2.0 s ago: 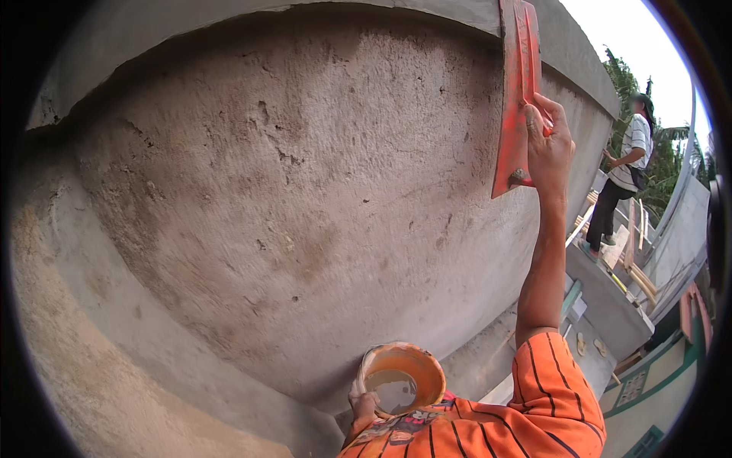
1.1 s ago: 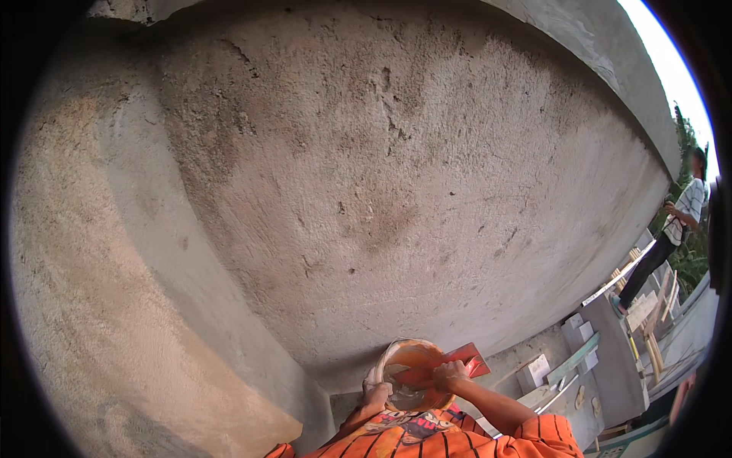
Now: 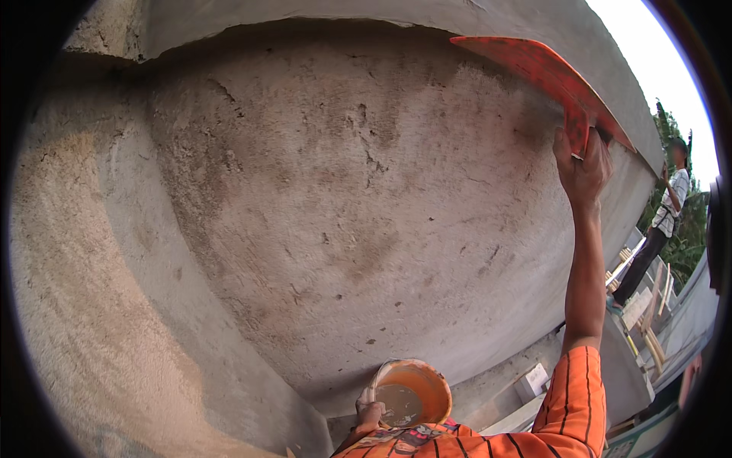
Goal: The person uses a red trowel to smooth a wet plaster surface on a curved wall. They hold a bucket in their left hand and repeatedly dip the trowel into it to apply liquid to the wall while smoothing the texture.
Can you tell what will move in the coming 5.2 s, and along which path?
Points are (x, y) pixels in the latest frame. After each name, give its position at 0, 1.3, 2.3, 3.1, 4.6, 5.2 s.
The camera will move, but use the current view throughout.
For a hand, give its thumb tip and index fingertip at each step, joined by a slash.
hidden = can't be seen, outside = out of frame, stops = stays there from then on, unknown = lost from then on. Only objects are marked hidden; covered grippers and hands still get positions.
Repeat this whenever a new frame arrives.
red plastering trowel: (560, 85) (539, 69) (434, 379) (546, 112) (533, 77) (506, 42)
right hand: (558, 129)/(577, 134) (548, 116)/(565, 110) (433, 395)/(435, 392) (548, 164)/(569, 170) (536, 115)/(555, 124) (514, 106)/(535, 106)

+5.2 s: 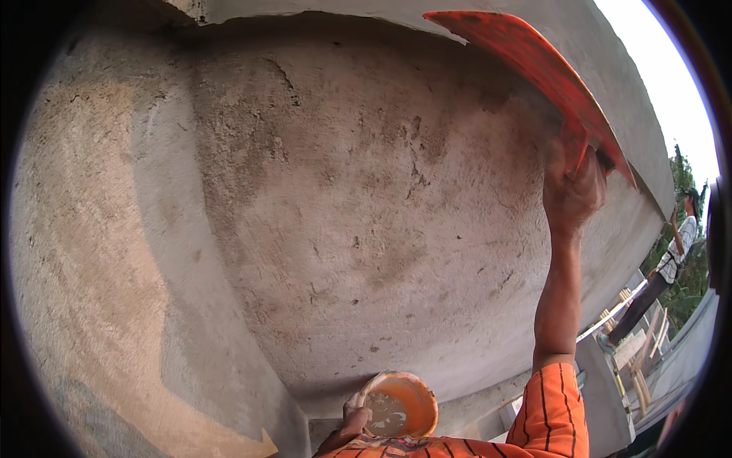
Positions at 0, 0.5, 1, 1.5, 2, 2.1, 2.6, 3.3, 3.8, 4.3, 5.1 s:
red plastering trowel: (551, 78) (542, 76) (588, 139) (429, 398) (470, 326) (502, 260) (526, 52) (510, 73) (539, 80) (544, 83) (553, 178)
right hand: (550, 139)/(569, 143) (542, 136)/(567, 131) (582, 178)/(594, 183) (432, 412)/(434, 409) (489, 358)/(502, 346) (517, 308)/(537, 300) (522, 127)/(552, 120) (516, 129)/(542, 122) (542, 143)/(561, 147) (550, 141)/(572, 144) (558, 219)/(570, 221)

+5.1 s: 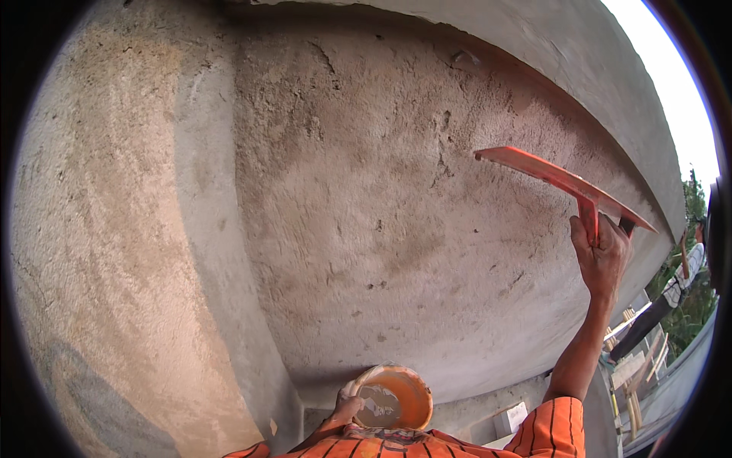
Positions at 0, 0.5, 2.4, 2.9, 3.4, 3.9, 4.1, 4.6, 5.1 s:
red plastering trowel: (568, 183) (417, 400) (571, 116) (550, 76) (535, 53) (533, 57) (542, 78) (588, 134) (551, 78)
right hand: (571, 223)/(582, 227) (413, 416)/(419, 408) (563, 166)/(580, 169) (552, 143)/(570, 130) (532, 115)/(553, 116) (530, 115)/(553, 106) (545, 127)/(562, 114) (584, 178)/(598, 177) (558, 132)/(572, 126)

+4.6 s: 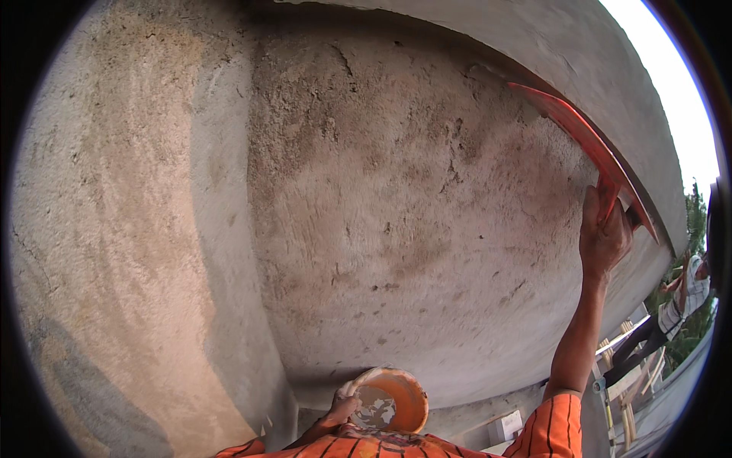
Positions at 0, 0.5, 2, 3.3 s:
red plastering trowel: (595, 147) (561, 92) (561, 133) (551, 118)
right hand: (589, 190)/(602, 189) (565, 144)/(579, 138) (559, 162)/(578, 160) (547, 167)/(566, 160)

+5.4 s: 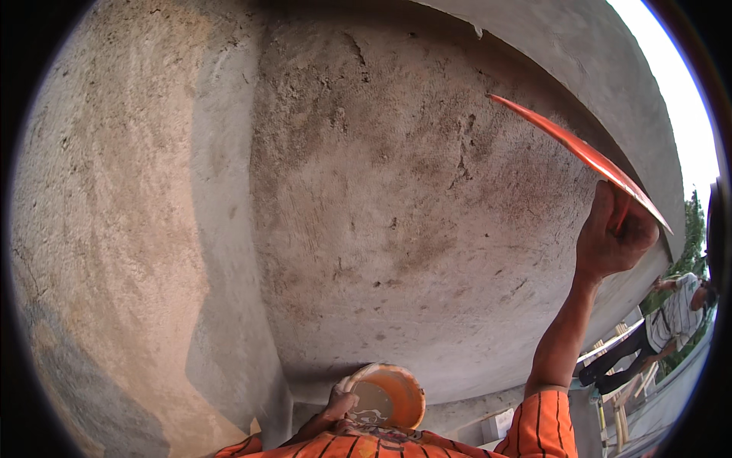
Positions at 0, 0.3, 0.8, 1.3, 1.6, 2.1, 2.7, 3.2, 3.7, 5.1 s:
red plastering trowel: (588, 155) (574, 155) (576, 96) (506, 310) (415, 396) (425, 390) (554, 115) (538, 82) (553, 147) (408, 400)
right hand: (596, 188)/(618, 190) (569, 193)/(593, 176) (579, 142)/(598, 129) (518, 339)/(527, 331) (413, 409)/(413, 406) (424, 403)/(428, 399) (576, 210)/(602, 178) (580, 123)/(588, 102) (596, 207)/(612, 205) (405, 411)/(409, 405)

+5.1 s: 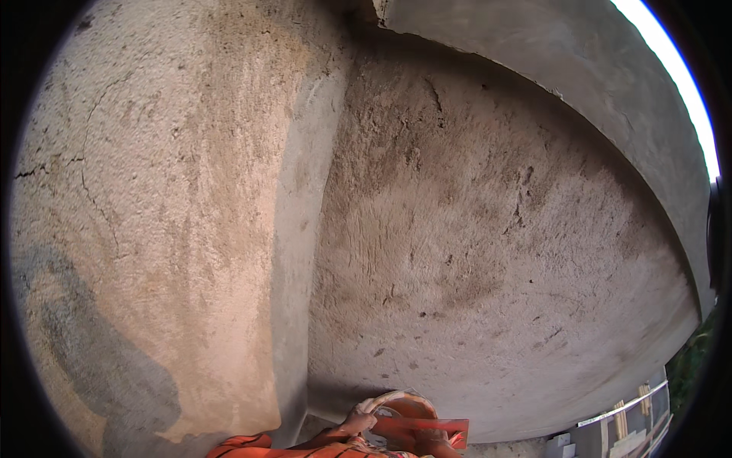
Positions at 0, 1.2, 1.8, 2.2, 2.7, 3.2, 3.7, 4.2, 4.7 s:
red plastering trowel: (421, 432) (583, 102) (567, 81) (570, 89) (592, 115) (559, 76) (514, 337) (431, 426) (523, 309)
right hand: (416, 442)/(421, 436) (576, 188)/(606, 174) (562, 169)/(593, 155) (571, 176)/(604, 155) (591, 196)/(620, 173) (566, 168)/(596, 135) (525, 381)/(543, 370) (421, 441)/(425, 435) (534, 377)/(554, 356)

